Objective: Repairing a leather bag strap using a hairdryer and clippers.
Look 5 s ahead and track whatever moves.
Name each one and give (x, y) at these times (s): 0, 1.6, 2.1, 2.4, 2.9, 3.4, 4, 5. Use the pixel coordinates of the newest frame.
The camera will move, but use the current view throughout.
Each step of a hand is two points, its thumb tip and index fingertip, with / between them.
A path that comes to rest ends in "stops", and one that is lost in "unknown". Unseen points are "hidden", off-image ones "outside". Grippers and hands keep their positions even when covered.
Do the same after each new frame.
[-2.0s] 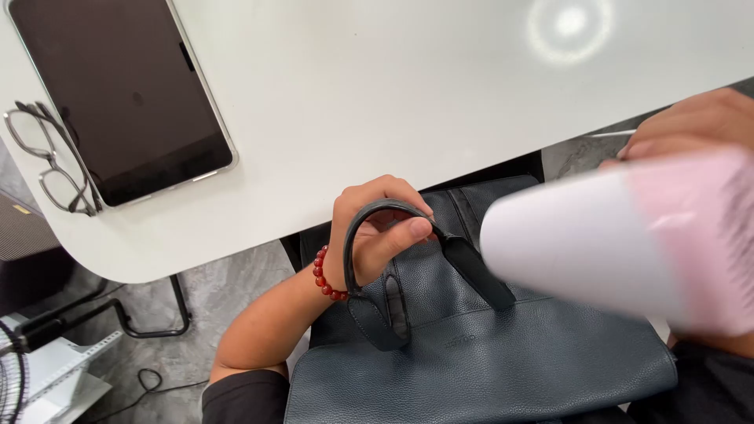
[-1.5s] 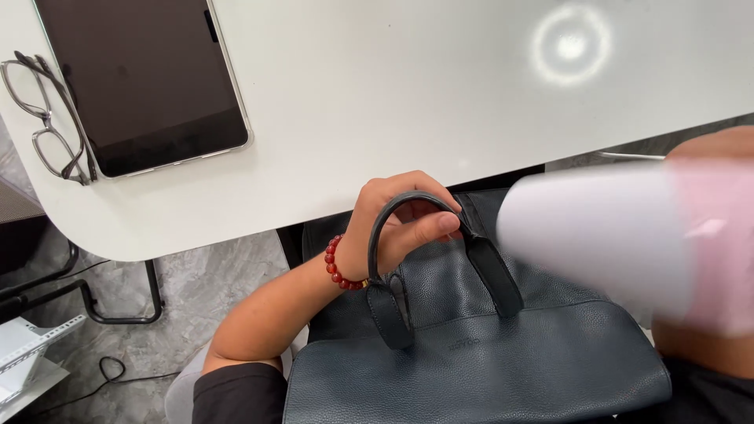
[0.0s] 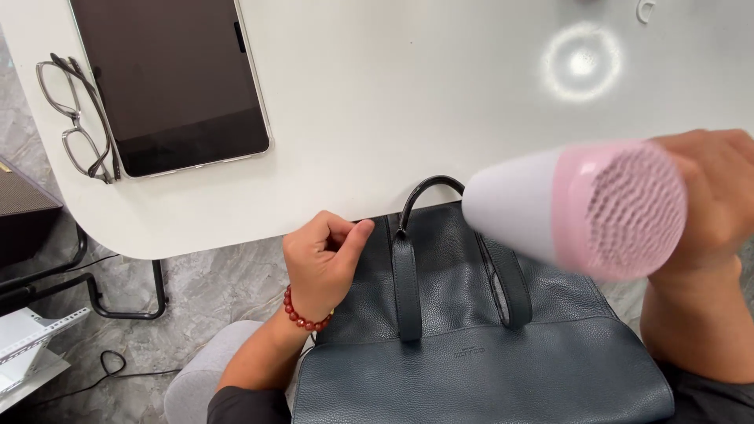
pink and white hairdryer: (577, 208) (536, 163) (560, 214) (574, 245) (597, 295) (594, 251) (603, 215) (534, 187)
dark leather bag: (471, 330) (468, 328) (455, 320) (453, 319) (449, 321) (456, 325) (474, 326) (481, 323)
left hand: (365, 223)/(356, 235) (409, 297)/(409, 284) (411, 304)/(412, 292) (417, 314)/(412, 304) (419, 322)/(412, 306) (413, 308)/(409, 300) (408, 287)/(408, 294) (411, 288)/(404, 294)
right hand: (603, 166)/(639, 162) (542, 165)/(576, 141) unknown

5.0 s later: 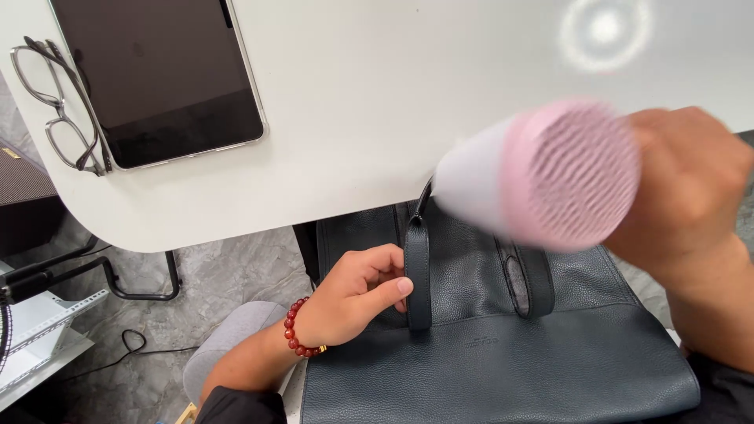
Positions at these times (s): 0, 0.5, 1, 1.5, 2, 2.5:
pink and white hairdryer: (542, 177) (492, 121) (488, 153) (574, 89) (524, 149) (548, 120)
left hand: (407, 283)/(400, 289) (413, 293)/(405, 291) (411, 278)/(394, 288) (407, 268)/(400, 286) (408, 269)/(400, 285) (412, 276)/(398, 290)
right hand: (581, 168)/(609, 154) (519, 129)/(555, 115) (517, 144)/(546, 129) (612, 129)/(643, 118) (546, 141)/(586, 132) (562, 136)/(609, 137)

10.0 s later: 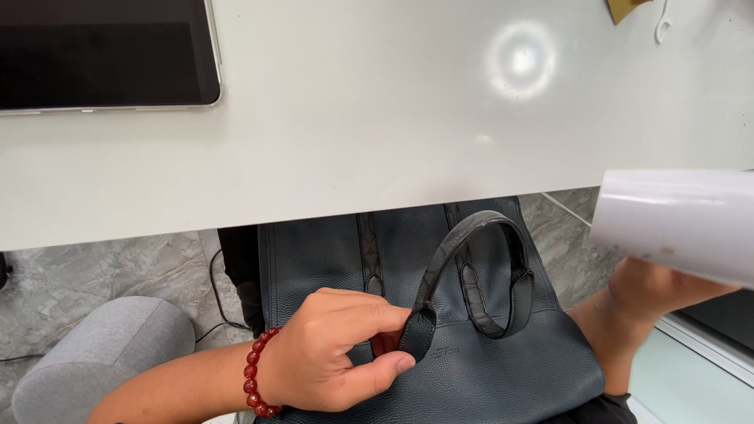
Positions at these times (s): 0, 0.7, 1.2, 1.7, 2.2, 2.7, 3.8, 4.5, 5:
pink and white hairdryer: (695, 224) (648, 257) (663, 278) (574, 373) (592, 343) (628, 288) hidden (602, 262) (591, 272)
dark leather bag: (426, 320) (468, 342) (486, 357) (457, 373) (447, 377) (459, 359) (462, 334) (474, 333) (476, 336)
left hand: (405, 361)/(411, 326) (417, 357)/(421, 331) (428, 367)/(443, 341) (418, 349)/(433, 324) (409, 337)/(421, 311) (397, 322)/(406, 301) (380, 311)/(381, 302) (380, 319)/(384, 309) (385, 323)/(390, 313)
right hand: (645, 211)/(679, 211) (682, 253)/(709, 237) (746, 266)/outside (576, 319)/(621, 295) (555, 313)/(593, 291) (590, 273)/(622, 260) unknown

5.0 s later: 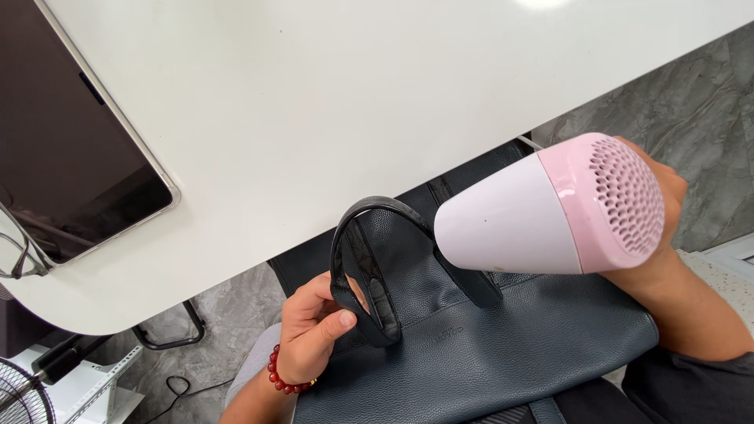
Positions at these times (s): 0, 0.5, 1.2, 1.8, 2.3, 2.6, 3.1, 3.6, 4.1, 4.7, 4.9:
pink and white hairdryer: (551, 212) (587, 251) (601, 292) (613, 298) (601, 285) (599, 309) (523, 338) (525, 306) (508, 305) (568, 203) (566, 201)
dark leather bag: (448, 309) (442, 309) (446, 307) (452, 308) (447, 310) (437, 311) (412, 316) (399, 315) (407, 307) (424, 291) (423, 291)
left hand: (348, 316)/(356, 306) (345, 317)/(352, 307) (343, 315)/(349, 305) (337, 309)/(342, 300) (340, 311)/(348, 298) (355, 313)/(357, 303) (368, 318)/(365, 311) (372, 324)/(369, 313) (369, 313)/(370, 302) stops
right hand: (547, 197)/(563, 166) (565, 206)/(587, 188) (559, 211)/(596, 206) (577, 219)/(603, 221) (563, 212)/(593, 216) (557, 225)/(583, 219) (520, 243)/(534, 241) (528, 227)/(545, 218) (511, 223)/(536, 226) (581, 156)/(598, 152) (579, 162)/(596, 154)

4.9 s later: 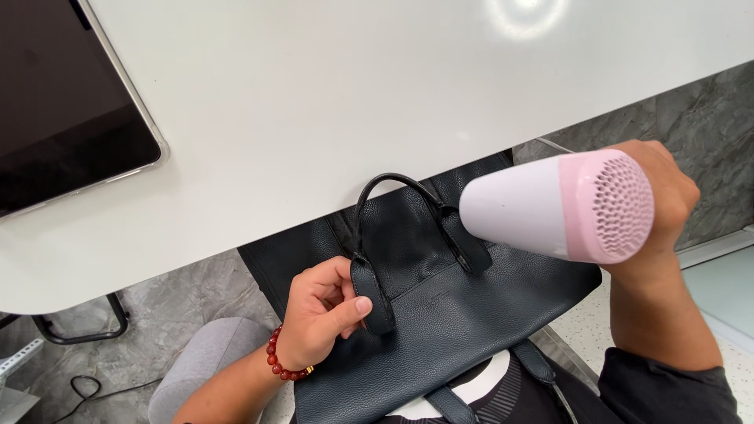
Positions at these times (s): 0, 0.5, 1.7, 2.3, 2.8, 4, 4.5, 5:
pink and white hairdryer: (560, 207) (624, 234) (596, 242) (581, 207) (571, 212) hidden outside outside
dark leather bag: (418, 285) (393, 295) (394, 292) (410, 288) (415, 284) (411, 283) (415, 279) (414, 272)
right hand: (576, 172)/(591, 167) (622, 216)/(630, 208) (576, 220)/(585, 202) (552, 198)/(575, 176) (545, 208)/(565, 184) unknown

